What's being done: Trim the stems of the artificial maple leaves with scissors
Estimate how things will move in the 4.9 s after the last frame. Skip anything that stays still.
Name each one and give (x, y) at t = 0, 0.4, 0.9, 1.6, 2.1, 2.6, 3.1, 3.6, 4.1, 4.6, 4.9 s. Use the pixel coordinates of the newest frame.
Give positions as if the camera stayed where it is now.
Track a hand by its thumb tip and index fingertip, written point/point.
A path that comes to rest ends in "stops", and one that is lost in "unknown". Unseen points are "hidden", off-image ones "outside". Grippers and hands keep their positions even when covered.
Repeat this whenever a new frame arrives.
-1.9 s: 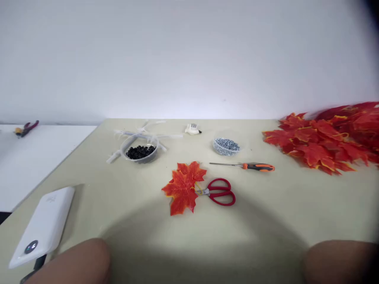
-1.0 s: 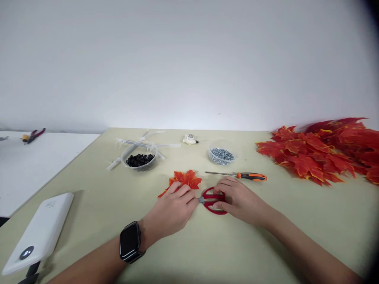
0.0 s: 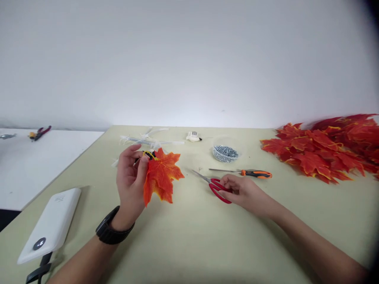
orange maple leaf sprig with yellow stem: (161, 173) (185, 191) (198, 196) (199, 202) (178, 169) (180, 170) (187, 178) (193, 186) (193, 190) (195, 206) (194, 206)
red-handled scissors: (216, 186) (226, 179) (228, 179) (229, 182) (232, 176) (227, 185) (225, 187) (224, 190) (222, 191) (218, 194) (216, 196)
left hand: (148, 158)/(143, 149) (175, 172)/(173, 172) (187, 179)/(186, 183) (200, 201)/(202, 200) (176, 166)/(175, 164) (180, 169)/(176, 165) (184, 177)/(183, 172) (192, 185)/(191, 183) (189, 181)/(190, 181) (198, 194)/(201, 193) (195, 191)/(199, 192)
right hand: (220, 190)/(222, 191) (218, 189)/(217, 189) (215, 188)/(220, 186) (214, 191)/(219, 189) (220, 180)/(222, 185) (220, 193)/(223, 196) (219, 195)/(228, 192) (216, 197)/(229, 197) (216, 196)/(229, 201) (219, 201)/(223, 204) (216, 200)/(219, 205)

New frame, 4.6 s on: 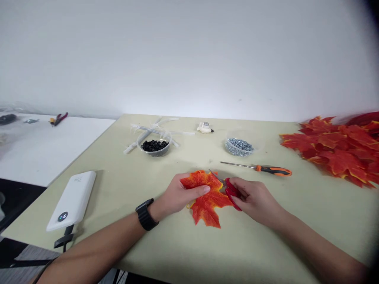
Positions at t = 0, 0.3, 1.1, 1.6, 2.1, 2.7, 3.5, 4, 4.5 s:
orange maple leaf sprig with yellow stem: (206, 197) (205, 198) (200, 206) (200, 202) (200, 197) (200, 196) (199, 195) (201, 197) (195, 207)
left hand: (211, 186)/(213, 185) (207, 183)/(211, 184) (206, 179)/(209, 184) (202, 176)/(205, 181) (199, 171)/(201, 177) (198, 170)/(201, 173) (199, 170)/(201, 174) (199, 173)/(203, 175) (199, 187)/(194, 196)
right hand: (231, 195)/(235, 198) (227, 194)/(231, 199) (229, 192)/(231, 194) (226, 193)/(227, 185) (224, 194)/(228, 189) (223, 192)/(233, 197) (227, 194)/(238, 198) (225, 192)/(231, 185) (225, 196)/(229, 188)

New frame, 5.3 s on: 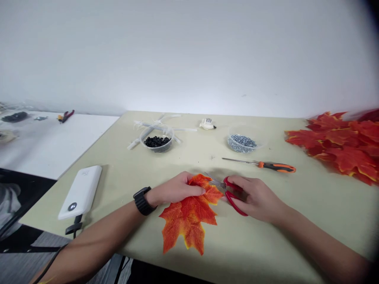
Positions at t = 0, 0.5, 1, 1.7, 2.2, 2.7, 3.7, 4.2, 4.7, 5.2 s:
orange maple leaf sprig with yellow stem: (191, 211) (198, 205) (195, 198) (193, 195) (196, 201) (197, 201) (206, 186) (203, 187) (203, 185) (201, 178)
red-handled scissors: (229, 190) (231, 186) (231, 186) (231, 188) (230, 190) (230, 189) (235, 183) (232, 187) (232, 187) (235, 182)
left hand: (208, 191)/(211, 197) (209, 182)/(210, 186) (203, 175)/(201, 183) (203, 170)/(195, 181) (206, 177)/(203, 184) (207, 177)/(206, 182) (206, 173)/(201, 181) (203, 174)/(196, 182) (203, 174)/(201, 181) (200, 168)/(193, 176)
right hand: (226, 196)/(229, 191) (233, 190)/(235, 193) (227, 189)/(236, 193) (227, 192)/(233, 190) (228, 195)/(233, 195) (232, 192)/(239, 196) (234, 187)/(234, 182) (231, 192)/(242, 195) (232, 190)/(243, 194) (230, 185)/(238, 182)

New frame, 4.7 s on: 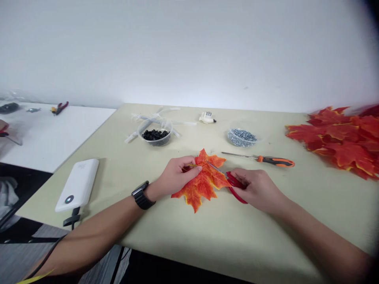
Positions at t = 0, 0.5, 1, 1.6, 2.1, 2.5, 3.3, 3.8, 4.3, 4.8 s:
orange maple leaf sprig with yellow stem: (202, 179) (200, 172) (195, 159) (194, 156) (199, 160) (201, 163) (199, 166) (200, 166) (200, 163) (201, 168)
left hand: (202, 168)/(200, 175) (199, 162)/(192, 170) (192, 150)/(186, 158) (190, 148)/(189, 151) (197, 155)/(193, 155) (198, 159)/(195, 156) (203, 164)/(201, 169) (202, 166)/(198, 173) (201, 164)/(200, 161) (202, 165)/(201, 161)
right hand: (231, 184)/(241, 188) (229, 179)/(236, 177) (228, 178)/(236, 177) (229, 184)/(234, 183) (227, 189)/(231, 186) (226, 187)/(235, 189) (225, 184)/(235, 189) (225, 184)/(237, 186) (228, 182)/(237, 183) (232, 182)/(235, 184)

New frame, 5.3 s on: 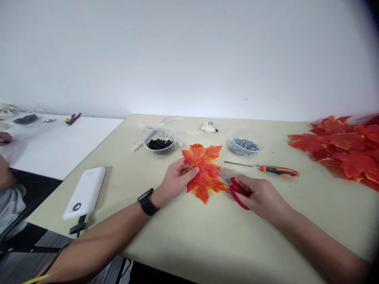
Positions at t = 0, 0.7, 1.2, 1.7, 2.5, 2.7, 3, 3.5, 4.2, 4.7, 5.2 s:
orange maple leaf sprig with yellow stem: (204, 170) (203, 172) (205, 168) (207, 170) (204, 172) (206, 169) (204, 172) (210, 170) (213, 165) (228, 149) (208, 161)
red-handled scissors: (233, 186) (234, 187) (235, 186) (237, 188) (236, 189) (237, 189) (234, 190) (235, 188) (237, 187) (246, 183) (235, 185)
small white device with black tip: (209, 127) (209, 127) (209, 127) (209, 127) (213, 126) (211, 122) (169, 95) (85, 135) (72, 139) stops
left hand: (201, 167)/(199, 166) (192, 159)/(187, 175) (185, 159)/(192, 170) (184, 155)/(191, 163) (215, 130)/(213, 124) (211, 127)/(210, 119) (173, 103)/(168, 94) (103, 129)/(78, 133) (116, 102)/(104, 85) (224, 159)/(222, 154) (213, 162)/(208, 171)
right hand: (235, 190)/(239, 195) (233, 189)/(241, 195) (234, 188)/(242, 194) (234, 189)/(238, 194) (235, 190)/(239, 194) (235, 190)/(238, 194) (232, 191)/(236, 196) (233, 192)/(234, 195) (235, 188)/(235, 192) (240, 183)/(243, 188) (232, 188)/(237, 191)

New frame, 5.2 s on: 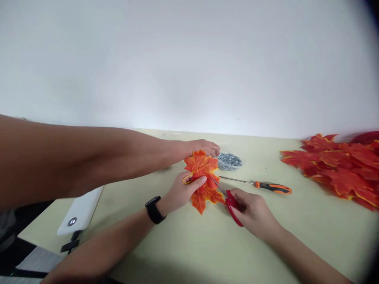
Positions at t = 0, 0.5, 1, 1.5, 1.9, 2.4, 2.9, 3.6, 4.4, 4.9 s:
orange maple leaf sprig with yellow stem: (203, 177) (199, 174) (188, 165) (191, 166) (197, 170) (201, 172) (206, 176) (207, 175) (206, 178) (204, 177)
left hand: (207, 177)/(203, 186) (202, 173)/(199, 181) (191, 164)/(189, 174) (194, 167)/(192, 170) (201, 174)/(199, 169) (202, 174)/(199, 170) (205, 179)/(205, 178) (207, 183)/(207, 188) (209, 185)/(203, 199) (210, 186)/(203, 200)
right hand: (227, 204)/(232, 207) (225, 204)/(232, 203) (224, 205)/(231, 205) (222, 206)/(231, 207) (223, 204)/(233, 208) (223, 206)/(232, 209) (223, 207)/(232, 209) (225, 201)/(232, 210) (230, 202)/(230, 199) (232, 201)/(229, 197)

